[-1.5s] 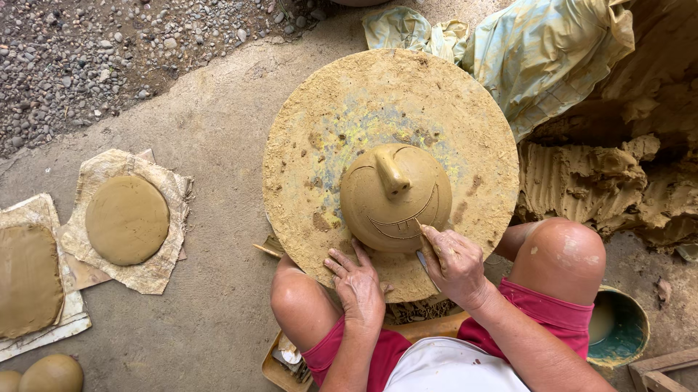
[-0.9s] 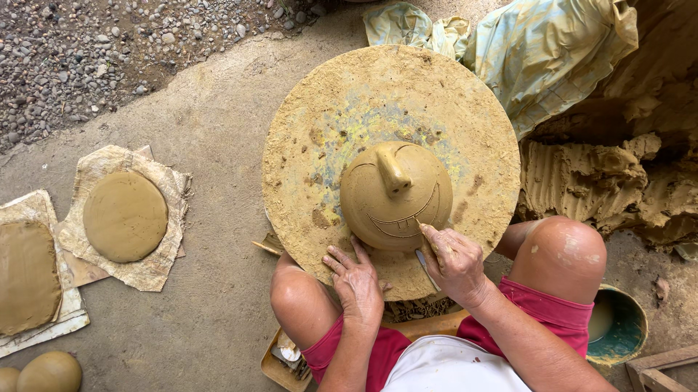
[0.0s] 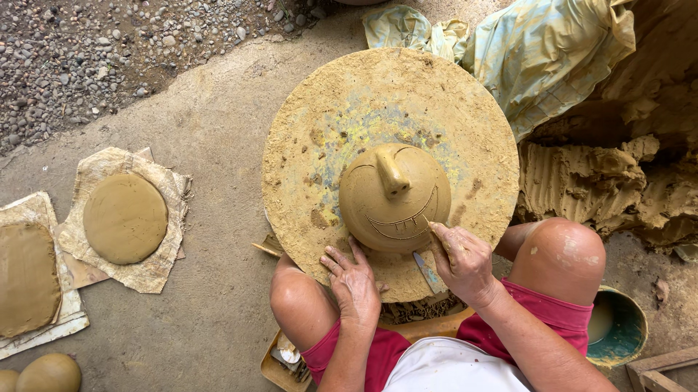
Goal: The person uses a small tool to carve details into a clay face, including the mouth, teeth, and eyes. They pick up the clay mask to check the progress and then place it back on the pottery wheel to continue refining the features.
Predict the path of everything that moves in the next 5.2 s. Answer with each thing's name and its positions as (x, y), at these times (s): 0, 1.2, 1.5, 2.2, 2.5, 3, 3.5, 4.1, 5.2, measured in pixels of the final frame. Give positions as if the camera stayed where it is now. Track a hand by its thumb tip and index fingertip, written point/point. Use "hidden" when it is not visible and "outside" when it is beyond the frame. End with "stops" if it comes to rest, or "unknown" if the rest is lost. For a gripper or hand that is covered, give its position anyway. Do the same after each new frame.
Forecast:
thin wooden carving stick: (428, 221) (425, 223) (439, 224) (430, 225) (429, 224) (434, 220) (413, 239) (412, 234) (429, 273)
left hand: (390, 291)/(346, 238) (386, 290)/(345, 237) (386, 289)/(345, 236) (385, 289)/(345, 237) (387, 290)/(346, 237) (387, 289)/(346, 237) (390, 290)/(349, 239) (390, 289)/(351, 240) (393, 281)/(362, 249)
right hand: (434, 237)/(433, 223) (435, 243)/(433, 228) (444, 239)/(440, 232) (442, 227)/(444, 220) (439, 226)/(441, 220) (446, 219)/(448, 213) (422, 242)/(427, 238) (418, 237)/(423, 232) (427, 273)/(435, 274)

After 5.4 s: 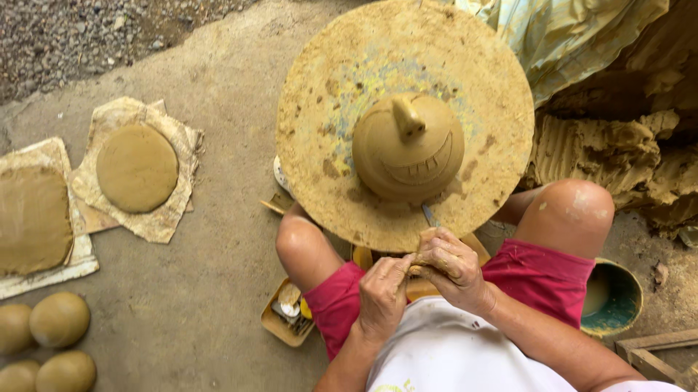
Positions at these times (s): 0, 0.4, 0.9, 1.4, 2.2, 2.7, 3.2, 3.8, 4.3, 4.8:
round pottery wheel: (405, 123) (405, 123) (405, 123) (405, 123) (405, 123) (405, 123) (405, 123) (405, 123) (407, 101) (409, 103)
thin wooden carving stick: (408, 259) (256, 300) (305, 319) (286, 234) hidden hidden hidden hidden hidden hidden
small metal knife: (431, 218) (431, 218) (431, 218) (431, 218) (431, 218) (451, 209) (466, 265) (510, 302) (561, 215) (532, 174)
left hand: (409, 267)/(412, 251) (261, 302)/(260, 297) (307, 321)/(305, 317) (294, 235)/(281, 232) (289, 191)/(290, 192) (262, 263)/(257, 259) (416, 309)/(411, 291) (442, 284)/(431, 289) (415, 236)/(374, 202) (405, 192)/(343, 166)
right hand: (412, 271)/(415, 260) (481, 256)/(480, 251) (505, 264)/(504, 261) (506, 238)/(502, 235) (503, 226)/(504, 219) (483, 230)/(490, 218) (483, 264)/(479, 257) (509, 267)/(513, 264) (529, 219)/(522, 201) (521, 185)/(515, 186)

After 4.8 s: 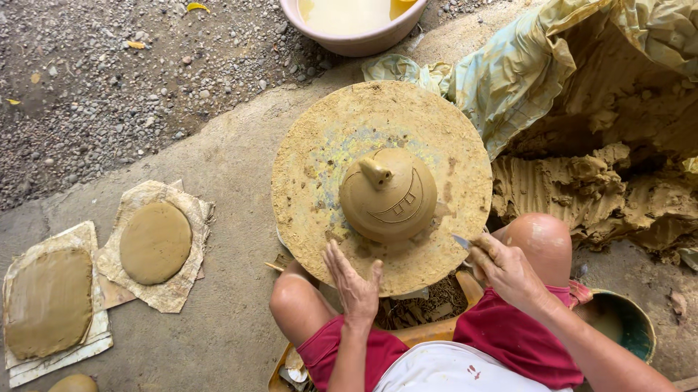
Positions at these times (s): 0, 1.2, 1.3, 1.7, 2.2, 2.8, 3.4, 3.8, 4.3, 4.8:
small metal knife: (466, 245) (435, 192) (433, 193) (432, 193) (430, 192) (429, 194) (429, 200) (429, 205) (430, 208) (431, 212)
left hand: (385, 260)/(333, 242) (401, 257)/(340, 225) (401, 257)/(340, 224) (401, 259)/(340, 223) (402, 260)/(341, 222) (405, 260)/(345, 223) (407, 257)/(345, 224) (408, 256)/(347, 223) (411, 253)/(349, 222) (416, 250)/(351, 223)
right hand: (475, 249)/(472, 249) (436, 194)/(452, 202) (434, 194)/(451, 204) (433, 195)/(449, 204) (433, 191)/(447, 199) (427, 199)/(449, 204) (429, 204)/(449, 212) (428, 207)/(447, 219) (431, 208)/(448, 224) (433, 212)/(445, 225)

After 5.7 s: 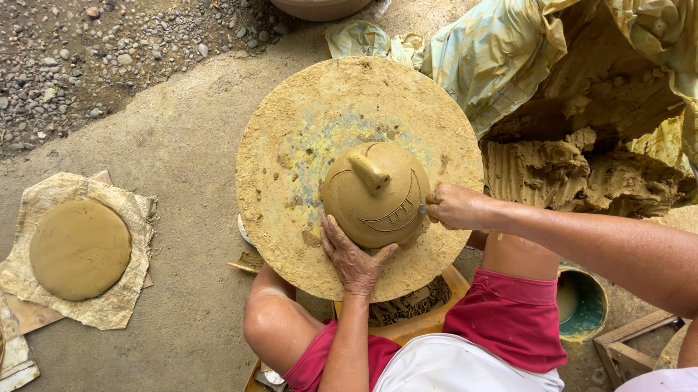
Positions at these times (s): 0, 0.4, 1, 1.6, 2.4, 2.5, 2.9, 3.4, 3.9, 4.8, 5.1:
clay face mask: (375, 195) (379, 195) (382, 191) (386, 187) (390, 185) (388, 182) (389, 181) (390, 180) (390, 179) (389, 171) (389, 168)
small metal knife: (424, 209) (429, 209) (430, 204) (434, 203) (439, 198) (440, 195) (438, 194) (441, 189) (440, 185) (434, 179) (432, 179)
left hand: (399, 245)/(331, 216) (394, 251)/(324, 217) (399, 242)/(336, 210) (393, 244)/(333, 204) (399, 238)/(338, 204) (392, 234)/(341, 198) (397, 235)/(346, 205) (396, 236)/(341, 199) (408, 235)/(349, 205) (418, 221)/(355, 204) (420, 216)/(357, 203)
right hand: (423, 212)/(430, 214) (428, 205)/(439, 217) (427, 202)/(440, 220) (434, 201)/(447, 218) (437, 196)/(450, 212) (438, 192)/(451, 210) (438, 191)/(447, 210) (440, 187)/(453, 202) (438, 184)/(448, 201) (434, 177)/(441, 195) (432, 176)/(439, 193)

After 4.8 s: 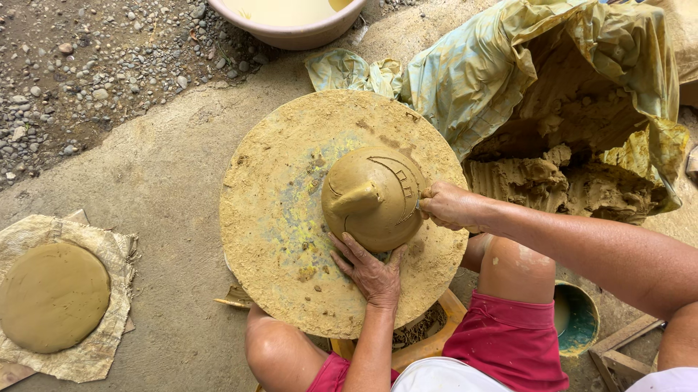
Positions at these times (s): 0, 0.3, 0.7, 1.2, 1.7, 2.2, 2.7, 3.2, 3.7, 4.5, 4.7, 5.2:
clay face mask: (375, 199) (375, 196) (374, 195) (372, 192) (371, 190) (372, 187) (374, 187) (373, 185) (376, 186) (390, 188) (393, 188) (397, 190)
round pottery wheel: (345, 213) (340, 214) (336, 216) (327, 221) (319, 224) (316, 223) (313, 224) (312, 225) (325, 224) (325, 224) (325, 224) (352, 214)
small metal knife: (420, 205) (418, 205) (417, 204) (412, 208) (408, 208) (408, 210) (408, 214) (406, 217) (405, 219) (415, 225) (417, 229) (443, 300)
left hand: (406, 246)/(343, 234) (408, 241)/(345, 233) (410, 239)/(345, 234) (410, 236)/(344, 234) (408, 231)/(345, 235) (409, 227)/(346, 232) (412, 227)/(348, 231) (410, 227)/(350, 229) (411, 227)/(351, 229) (416, 234)/(355, 224) (418, 238)/(356, 222) (417, 250)/(360, 219)
right hand: (420, 203)/(427, 220) (417, 202)/(425, 219) (417, 202)/(423, 218) (412, 206)/(417, 220) (409, 207)/(413, 219) (408, 206)/(411, 220) (409, 208)/(409, 220) (407, 208)/(406, 222) (407, 211)/(405, 223) (415, 216)/(410, 227) (416, 220)/(410, 230) (450, 294)/(444, 314)

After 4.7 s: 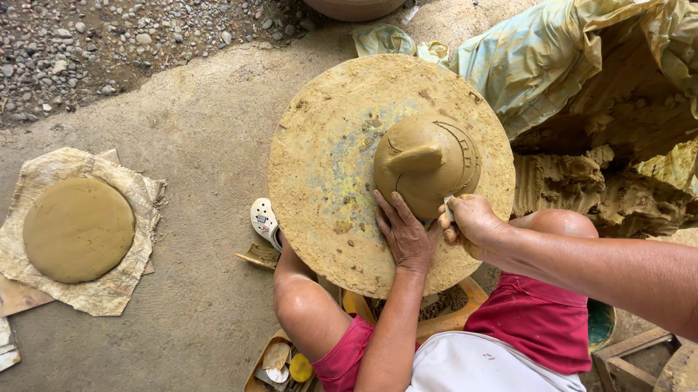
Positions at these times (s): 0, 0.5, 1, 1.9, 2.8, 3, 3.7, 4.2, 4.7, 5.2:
clay face mask: (426, 168) (431, 170) (395, 187) stops
round pottery wheel: (392, 176) (407, 174) (414, 178) (407, 172) (383, 177) stops
small metal knife: (449, 209) (473, 277) (554, 299) (582, 260) hidden hidden hidden hidden hidden hidden
left hand: (447, 219)/(392, 193) (447, 230)/(396, 191) (373, 218)/(339, 195) (339, 235)/(316, 217) (410, 243)/(341, 216) (411, 243)/(344, 215) stops
right hand: (450, 200)/(443, 209) (482, 273)/(474, 291) (564, 312)/(545, 312) (598, 270)/(581, 273) (383, 175)/(395, 192) (379, 166)/(387, 185) (373, 169)/(386, 181) stops

